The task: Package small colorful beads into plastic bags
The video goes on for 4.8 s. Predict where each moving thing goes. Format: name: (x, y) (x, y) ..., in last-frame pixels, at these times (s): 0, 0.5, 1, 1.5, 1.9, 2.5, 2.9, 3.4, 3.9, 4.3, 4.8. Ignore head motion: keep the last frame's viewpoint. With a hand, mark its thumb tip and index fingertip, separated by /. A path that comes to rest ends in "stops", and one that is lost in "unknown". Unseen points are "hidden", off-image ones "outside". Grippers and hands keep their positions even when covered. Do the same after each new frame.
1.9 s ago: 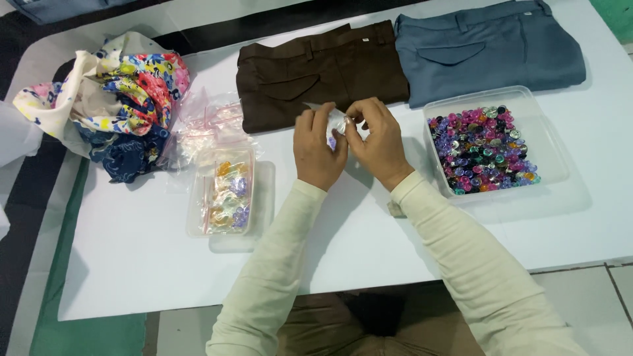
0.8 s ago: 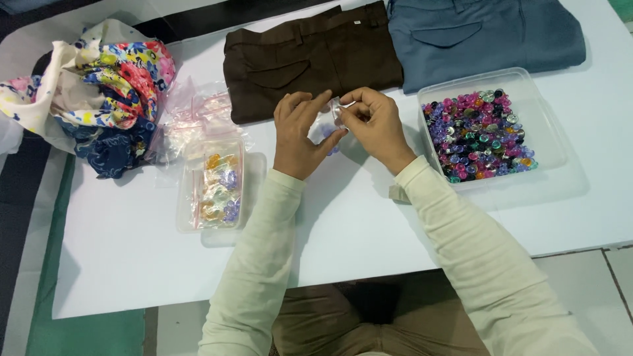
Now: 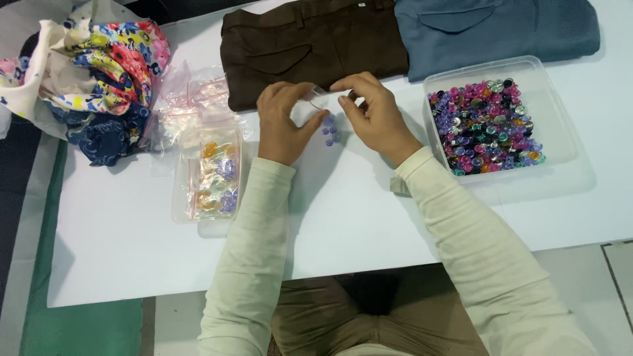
small clear zip bag: (311, 104) (297, 100) (305, 106) (318, 108) (286, 91) (288, 98) (296, 101) (296, 102) (298, 104) (316, 104) (301, 101)
left hand: (325, 112)/(313, 87) (309, 110)/(293, 84) (323, 115)/(305, 89) (337, 115)/(321, 88) (306, 92)/(281, 71) (308, 98)/(284, 78) (315, 103)/(293, 81) (316, 104)/(294, 82) (318, 108)/(297, 84) (333, 116)/(315, 87) (321, 105)/(298, 79)
right hand: (342, 96)/(332, 90) (338, 122)/(316, 120) (336, 98)/(328, 93) (332, 91)/(321, 86) (329, 120)/(318, 114) (328, 124)/(321, 115) (335, 118)/(327, 116) (334, 121)/(326, 114) (334, 119)/(326, 113) (323, 96)/(315, 84) (331, 147)/(329, 124)

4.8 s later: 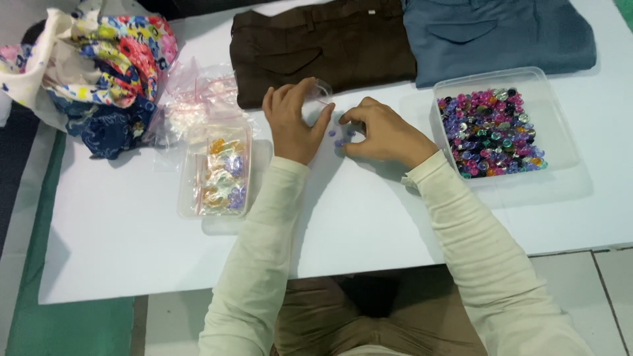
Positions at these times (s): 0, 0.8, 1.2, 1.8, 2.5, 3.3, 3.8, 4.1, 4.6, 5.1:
small clear zip bag: (315, 101) (336, 108) (313, 102) (325, 105) (344, 116) (361, 136) (344, 129) (346, 133) (348, 155) (345, 160)
small bunch of purple beads: (344, 136) (360, 94) (308, 114) (321, 119) (337, 125) (370, 149) (356, 143) (357, 138) (345, 165) (343, 168)
left hand: (335, 105)/(314, 79) (350, 116)/(336, 87) (333, 103)/(313, 78) (342, 112)/(326, 85) (356, 114)/(351, 81) (347, 125)/(341, 125) (334, 124)/(327, 125) (331, 125)/(329, 122) (345, 136)/(345, 134) (339, 139)/(340, 136)
right hand: (344, 146)/(342, 125) (356, 96)/(356, 88) (350, 116)/(352, 100) (361, 101)/(358, 92) (363, 115)/(359, 113) (358, 112)/(356, 83) (356, 131)/(352, 127) (354, 151)/(351, 142) (356, 140)/(353, 129) (356, 141)/(358, 141)

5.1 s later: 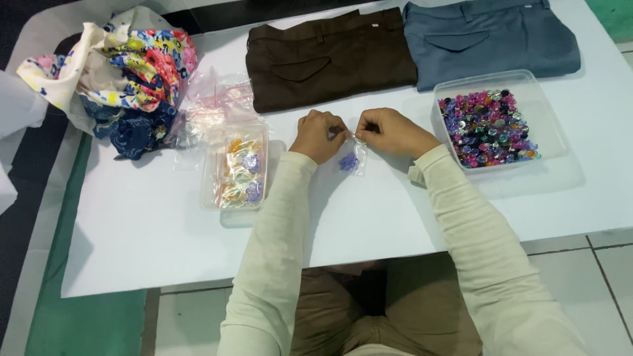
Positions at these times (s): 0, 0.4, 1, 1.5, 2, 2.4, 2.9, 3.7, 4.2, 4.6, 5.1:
small clear zip bag: (350, 155) (350, 156) (352, 156) (351, 158) (350, 156) (349, 160) (354, 155) (264, 145) (234, 160) (238, 157) (242, 165)
small bunch of purple beads: (348, 162) (345, 162) (350, 163) (346, 165) (346, 163) (343, 166) (351, 162) (276, 140) (245, 160) (248, 159) (252, 165)
left hand: (344, 137)/(345, 134) (351, 138)/(350, 136) (351, 134)/(352, 132) (346, 136)/(347, 135) (348, 133)/(348, 131) (351, 136)/(349, 130) (349, 131)/(349, 128) (237, 132)/(234, 132) (219, 141)/(213, 141) (218, 142)/(207, 138) (327, 206)/(316, 190)
right hand: (360, 137)/(362, 137) (361, 136)/(365, 136) (361, 134)/(364, 135) (360, 135)/(365, 138) (360, 136)/(362, 136) (357, 138)/(359, 135) (359, 127)/(358, 125) (277, 127)/(277, 121) (239, 136)/(239, 128) (247, 141)/(248, 134) (328, 127)/(331, 120)

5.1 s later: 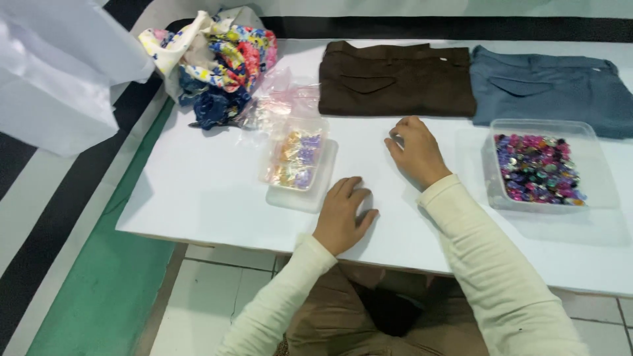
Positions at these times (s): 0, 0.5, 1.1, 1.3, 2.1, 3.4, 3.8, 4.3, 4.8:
left hand: (375, 212)/(368, 195) (382, 212)/(378, 198) (381, 211)/(379, 203) (380, 213)/(377, 204) (482, 213)/(490, 191) (519, 174)/(517, 174) (506, 171)/(507, 174) (507, 169)/(511, 170) (533, 158)/(544, 149)
right hand: (388, 142)/(392, 137) (401, 161)/(401, 152) (407, 166)/(405, 161) (413, 176)/(408, 167) (524, 188)/(505, 168) (578, 191)/(559, 180) (559, 186)/(542, 172) (545, 199)/(540, 195) (551, 160)/(537, 157)

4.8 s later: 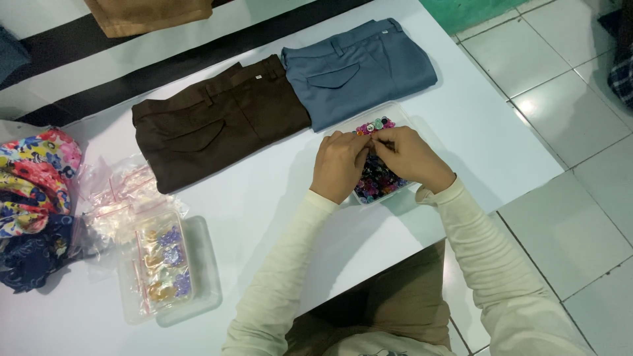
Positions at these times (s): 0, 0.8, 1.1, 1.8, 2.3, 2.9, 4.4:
purple bead: hidden hidden hidden hidden (249, 185) (252, 185) (262, 181)
left hand: (363, 150)/(368, 139) (358, 158)/(361, 151) (350, 156)/(354, 148) (350, 145)/(351, 133) (248, 191)/(246, 185) (255, 192)/(249, 184) (363, 168)/(374, 149)
right hand: (377, 145)/(368, 144) (385, 155)/(375, 145) (374, 167)/(366, 159) (357, 140)/(352, 132) (259, 184)/(251, 177) (257, 177)/(250, 173) (381, 193)/(376, 177)

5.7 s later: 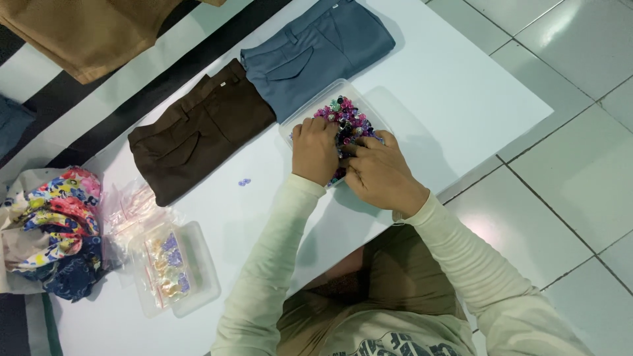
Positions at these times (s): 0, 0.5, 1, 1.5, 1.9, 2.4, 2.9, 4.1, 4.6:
left hand: (329, 136)/(335, 132) (332, 136)/(338, 140) (311, 156)/(317, 157) (318, 153)/(318, 156) (317, 134)/(323, 122) (302, 146)/(307, 142) (322, 136)/(322, 138) (324, 152)/(328, 154) (324, 146)/(330, 138)
right hand: (348, 168)/(358, 177) (348, 167)/(358, 180) (341, 164)/(333, 146) (331, 129)/(325, 124) (328, 163)/(326, 155) (333, 167)/(340, 157) (346, 159)/(338, 138) (335, 133)/(327, 116) (344, 156)/(348, 154)

